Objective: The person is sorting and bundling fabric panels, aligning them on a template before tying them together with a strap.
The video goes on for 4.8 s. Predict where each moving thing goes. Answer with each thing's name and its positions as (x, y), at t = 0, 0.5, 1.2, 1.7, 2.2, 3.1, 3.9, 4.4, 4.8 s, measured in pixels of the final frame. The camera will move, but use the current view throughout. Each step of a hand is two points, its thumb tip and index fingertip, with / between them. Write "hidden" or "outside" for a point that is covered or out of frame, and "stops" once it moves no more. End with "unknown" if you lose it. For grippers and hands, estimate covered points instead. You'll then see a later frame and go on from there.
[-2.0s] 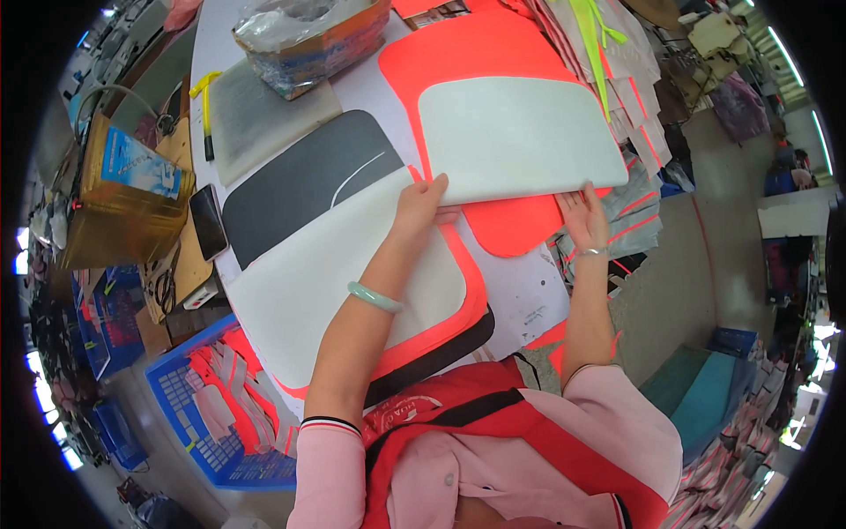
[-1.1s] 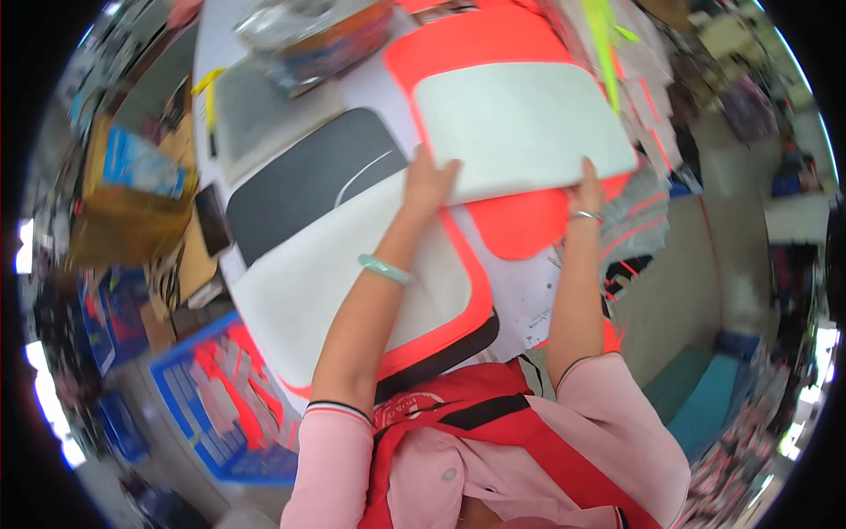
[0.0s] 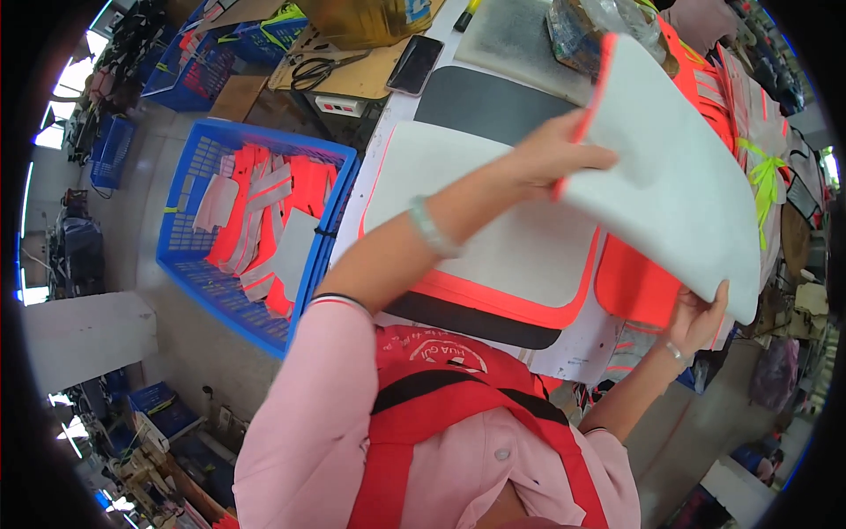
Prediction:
folded white and orange fabric panels: (668, 185) (491, 215) (493, 212) (491, 214) stops
orange fabric panels with white backing: (634, 280) (634, 280) (634, 280) (634, 280) (634, 280) (691, 264) (726, 225) (732, 149) (430, 362)
left hand: (614, 164)/(615, 135) (404, 218)/(404, 193) (405, 210)/(381, 173) (404, 209)/(396, 170) (508, 266)/(523, 224) (523, 276)/(537, 243) (667, 221)/(678, 175) (684, 13)/outside (403, 342)/(431, 312)
right hand: (724, 285)/(720, 265) (541, 296)/(531, 283) (613, 274)/(611, 264) (599, 273)/(593, 262) (650, 330)/(652, 331) (654, 310)/(646, 305) (767, 255)/(759, 240) unknown

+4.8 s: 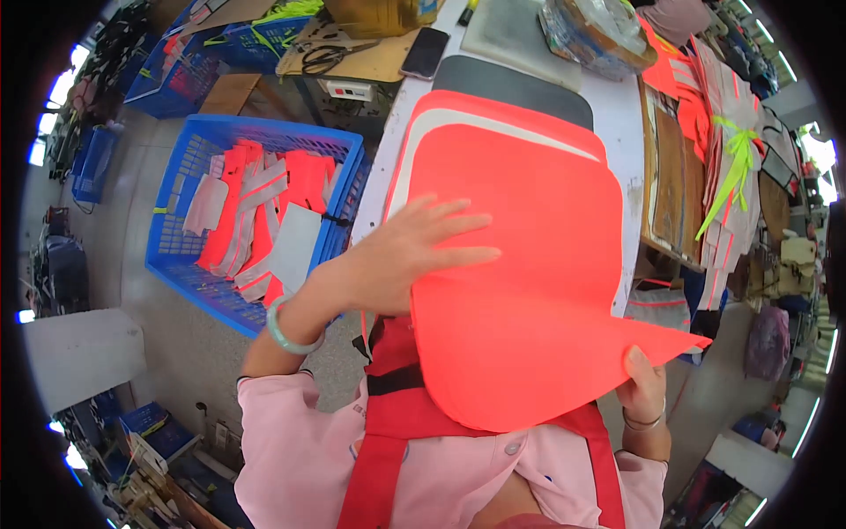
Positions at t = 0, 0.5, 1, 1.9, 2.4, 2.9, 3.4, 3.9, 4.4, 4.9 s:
orange fabric panels with white backing: (522, 271) (507, 216) (513, 200) (523, 206) (530, 215) (588, 167) (534, 177) (484, 180) (489, 183) (496, 184)
left hand: (463, 285)/(491, 248) (450, 187)/(457, 191) (438, 195)/(433, 187) (423, 215)/(417, 190) (420, 213)/(419, 187) (386, 98)/(407, 103) (516, 262)/(525, 249) (498, 242)/(519, 248) (497, 266)/(514, 290) (514, 92)/(503, 98)
right hand: (639, 350)/(629, 321) (578, 149)/(553, 165) (568, 262)/(540, 272) (561, 276)/(544, 268) (554, 264)/(545, 251) (663, 134)/(641, 118) (633, 116)/(620, 96) (489, 118)/(516, 124) (486, 122)/(517, 125) (520, 104)/(521, 116)

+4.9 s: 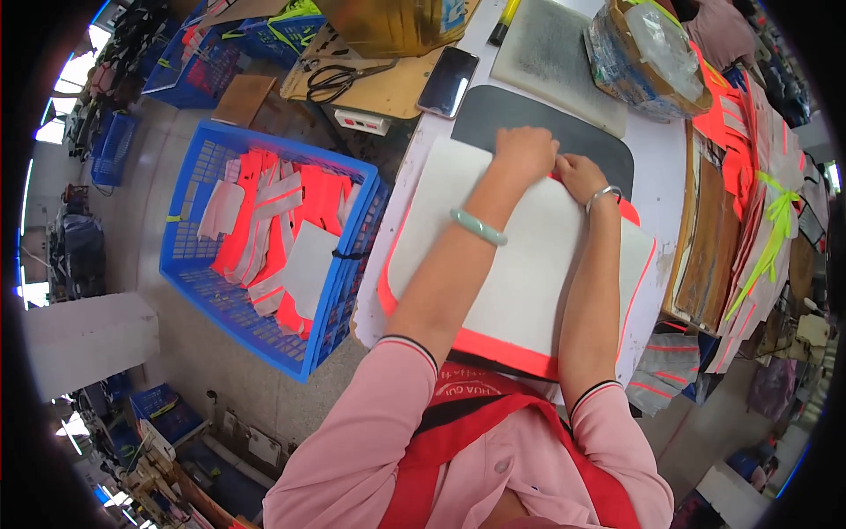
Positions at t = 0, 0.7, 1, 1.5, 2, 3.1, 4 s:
left hand: (551, 143)/(537, 147) (547, 167)/(534, 183) (546, 166)/(546, 165) stops
right hand: (556, 155)/(555, 165) (554, 174)/(551, 194) (551, 174)/(549, 190) (551, 172)/(545, 186) (549, 173)/(542, 186) (554, 169)/(548, 182) (555, 170)/(549, 182)

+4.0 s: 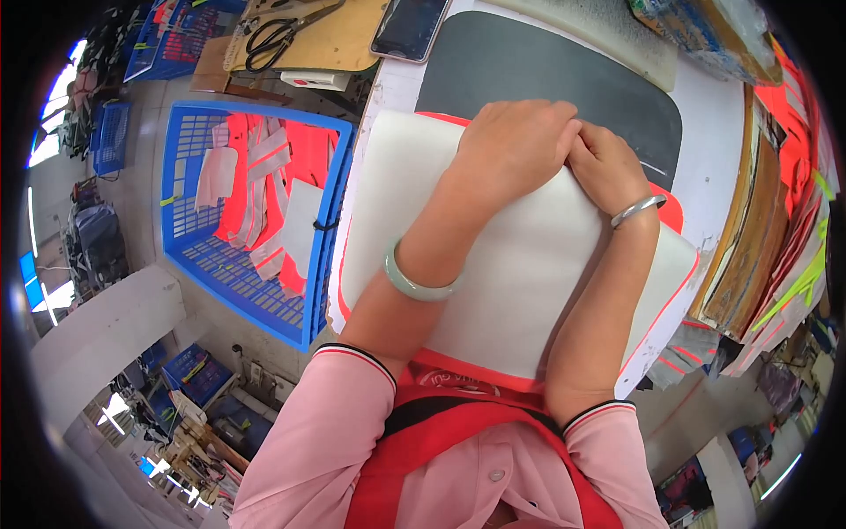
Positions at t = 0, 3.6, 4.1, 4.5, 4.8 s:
folded white and orange fabric panels: hidden (472, 350) (472, 335) stops
left hand: (565, 125)/(561, 122) (340, 204)/(343, 172) (337, 257)/(371, 247) (343, 297)/(393, 295) (330, 278)/(384, 277)
right hand: (575, 134)/(567, 148) (711, 264)/(701, 240) (647, 340)/(623, 322) (610, 369)/(572, 350) (616, 366)/(578, 341)

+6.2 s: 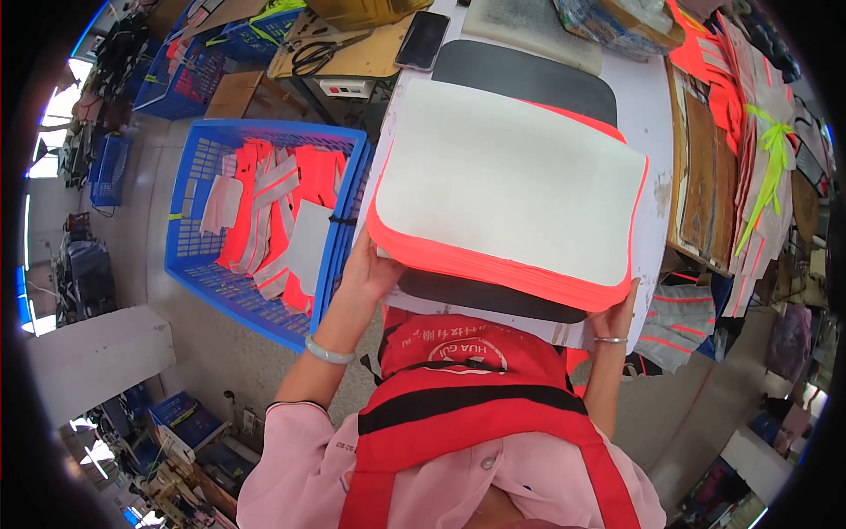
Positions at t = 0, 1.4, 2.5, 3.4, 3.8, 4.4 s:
folded white and orange fabric panels: (588, 123) (582, 128) (582, 128) (580, 128) (576, 131) (570, 136)
orange fabric panels with white backing: (509, 189) (510, 196) (517, 203) (519, 204) (515, 203) (511, 204)
folded white and orange fabric panels: (492, 280) (488, 295) (490, 290) (495, 295) (493, 295) (481, 301)
left hand: (369, 213)/(394, 212) (399, 163)/(425, 178) (406, 164)/(431, 179) (411, 163)/(438, 179) (407, 170)/(430, 185) (397, 167)/(406, 189)
right hand: (638, 277)/(611, 257) (643, 229)/(613, 232) (641, 227)/(615, 227) (643, 230)/(617, 229) (638, 229)/(608, 232) (625, 229)/(595, 234)

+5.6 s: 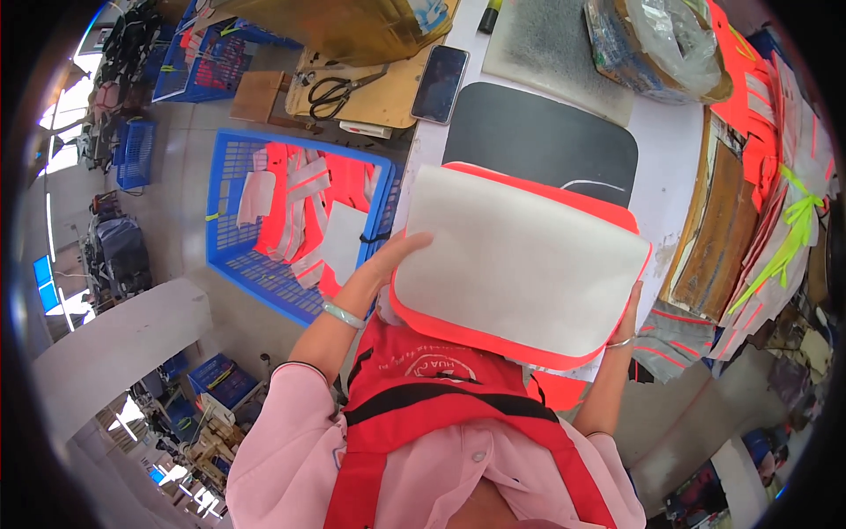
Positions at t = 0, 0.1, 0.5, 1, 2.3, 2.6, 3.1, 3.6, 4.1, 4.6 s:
folded white and orange fabric panels: (568, 198) (572, 202) (504, 204) (292, 292) (268, 460) (260, 484) hidden hidden hidden hidden
orange fabric panels with white backing: (516, 267) (517, 270) (454, 294) (318, 360) (298, 463) (288, 486) (277, 505) (279, 502) (281, 506) (288, 508)
folded white and orange fabric panels: (489, 348) (487, 351) (432, 378) (351, 419) (318, 467) (305, 488) (298, 512) (301, 508) (301, 510) (307, 512)
left hand: (432, 238)/(438, 229) (427, 246)/(435, 230) (349, 282)/(363, 262) (267, 378)/(279, 362) (317, 493)/(323, 482) (303, 512)/(308, 502) (283, 526)/(288, 521) (277, 514)/(280, 510) (279, 517)/(282, 514) (275, 521)/(278, 519)
right hand: (642, 280)/(614, 265) (647, 289)/(619, 270) (609, 288)/(576, 269) (379, 325)/(380, 303) (243, 426)/(255, 422) (240, 458)/(251, 453) (246, 480)/(253, 477) (256, 491)/(261, 486) (260, 498)/(265, 493) (275, 493)/(280, 489)

